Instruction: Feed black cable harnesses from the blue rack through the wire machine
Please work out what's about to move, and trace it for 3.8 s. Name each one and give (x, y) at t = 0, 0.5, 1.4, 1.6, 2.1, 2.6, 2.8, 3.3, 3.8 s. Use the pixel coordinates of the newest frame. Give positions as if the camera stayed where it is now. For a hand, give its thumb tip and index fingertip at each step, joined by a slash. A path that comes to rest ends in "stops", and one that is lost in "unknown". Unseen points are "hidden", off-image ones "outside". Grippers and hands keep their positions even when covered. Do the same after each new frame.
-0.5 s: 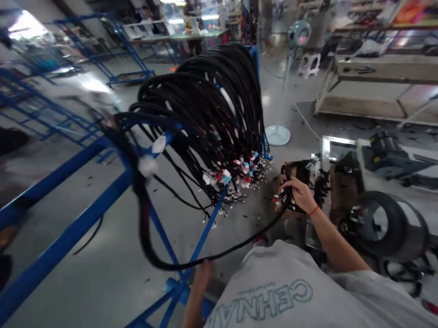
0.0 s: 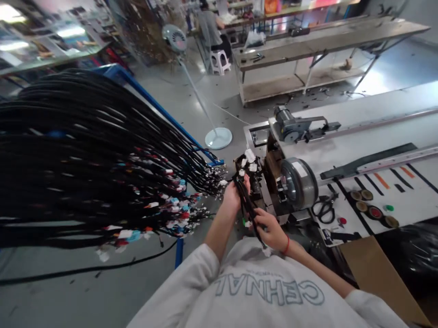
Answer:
black cable harness with connectors: (246, 205) (233, 211) (239, 187) (248, 181) (236, 203) (270, 189) (278, 184) stops
left hand: (239, 179)/(246, 173) (202, 206)/(205, 209) (221, 199)/(214, 212) (246, 185)/(243, 197) (222, 208)/(217, 212) (264, 192)/(260, 198) (274, 183)/(272, 188) stops
right hand: (255, 229)/(254, 233) (250, 192)/(257, 192) (272, 142)/(271, 144) (263, 146)/(261, 151) (270, 178)/(269, 184) (292, 181)/(288, 178) (283, 194)/(285, 186) (278, 189)/(279, 190) (277, 192)/(278, 190)

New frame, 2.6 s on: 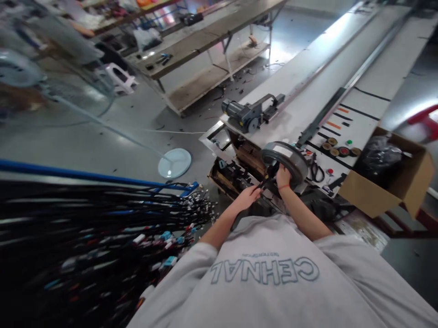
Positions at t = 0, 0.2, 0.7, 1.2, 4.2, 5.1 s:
black cable harness with connectors: (266, 180) (269, 171) (270, 174) (268, 173) (278, 163) (264, 184)
dark metal clamp lever: (325, 114) (325, 114) (325, 114) (325, 114) (326, 121) (320, 124)
left hand: (263, 188)/(262, 194) (266, 174)/(267, 179) (266, 176)/(265, 182) (264, 175)/(264, 181) (281, 171)/(281, 167) (260, 192)/(257, 200)
right hand: (279, 162)/(274, 161) (278, 177)/(274, 169) (271, 175)/(271, 176) (271, 179)/(271, 176) (305, 123)/(300, 127) (335, 149)/(344, 144)

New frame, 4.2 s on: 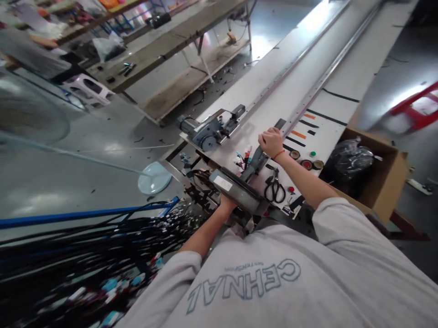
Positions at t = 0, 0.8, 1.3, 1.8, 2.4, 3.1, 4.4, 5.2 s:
black cable harness with connectors: (240, 182) (222, 210) (210, 228) (218, 218) (227, 205) (226, 205) (222, 214) (228, 204)
dark metal clamp lever: (270, 142) (254, 153) stops
left hand: (242, 192)/(244, 187) (215, 222)/(215, 230) (198, 258)/(196, 265) unknown
right hand: (259, 139)/(259, 142) (301, 159)/(311, 153) (301, 159)/(313, 152) (272, 194)/(274, 186) (294, 185)/(309, 194) (297, 183)/(308, 194) stops

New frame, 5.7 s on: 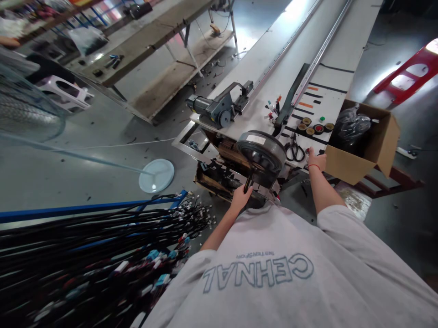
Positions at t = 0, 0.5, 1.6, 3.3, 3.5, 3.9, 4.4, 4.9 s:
black cable harness with connectors: (250, 175) (243, 188) (248, 180) (252, 164) (258, 152) (270, 125) (270, 125) (254, 170)
black scissors: (294, 149) (294, 149) (294, 149) hidden hidden (293, 152) (256, 169) (306, 163)
left hand: (251, 187)/(250, 191) (238, 206)/(234, 213) (245, 207)/(239, 214) (245, 164)/(249, 168) unknown
right hand: (310, 148)/(318, 156) (310, 149)/(319, 156) (310, 149)/(318, 156) (231, 121)/(238, 127) (258, 127)/(256, 139) (295, 163)/(298, 158) (248, 165)/(252, 183) (297, 164)/(302, 174)

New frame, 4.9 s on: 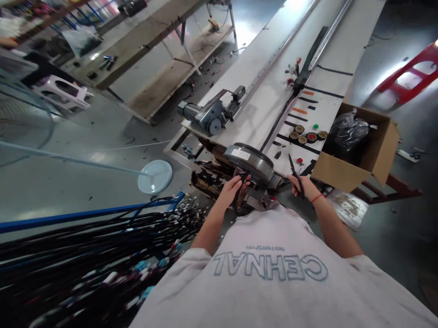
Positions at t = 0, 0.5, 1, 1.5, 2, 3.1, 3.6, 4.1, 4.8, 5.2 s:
black cable harness with connectors: (242, 182) (253, 170) (252, 179) (250, 179) (243, 188) (238, 173) (238, 189) (242, 182) (239, 184) (238, 192)
black scissors: (296, 176) (284, 161) stops
left hand: (241, 180)/(246, 178) (252, 172)/(256, 181) (252, 180)/(253, 175) (248, 181)/(251, 191) (239, 194)/(241, 208) (235, 183)/(239, 182) (240, 190)/(242, 187) (241, 189)/(244, 187) (240, 190)/(241, 193) (239, 202)/(238, 205)
right hand: (287, 176)/(292, 186) (294, 150)/(295, 150) (308, 131)/(315, 128) (306, 134)/(314, 131) (307, 133)/(315, 131) (246, 179)/(245, 177) (232, 183)/(229, 174) (302, 153)/(315, 151) (305, 155)/(317, 160) (305, 155)/(315, 159)

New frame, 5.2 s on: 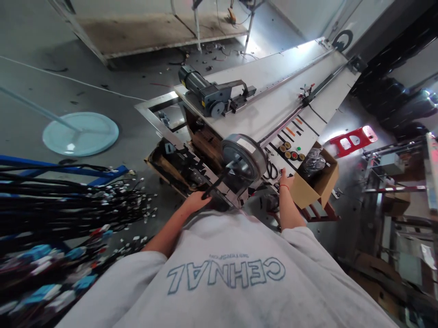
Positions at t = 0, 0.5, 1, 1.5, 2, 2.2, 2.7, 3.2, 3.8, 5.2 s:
black cable harness with connectors: (216, 184) (216, 185) (223, 176) (223, 178) (220, 180) (224, 178) stops
left hand: (214, 195)/(211, 198) (212, 191)/(210, 197) (223, 181)/(222, 189) (226, 183)/(223, 187) (221, 186)/(219, 191) (221, 185)/(219, 191) (220, 186)/(218, 192) stops

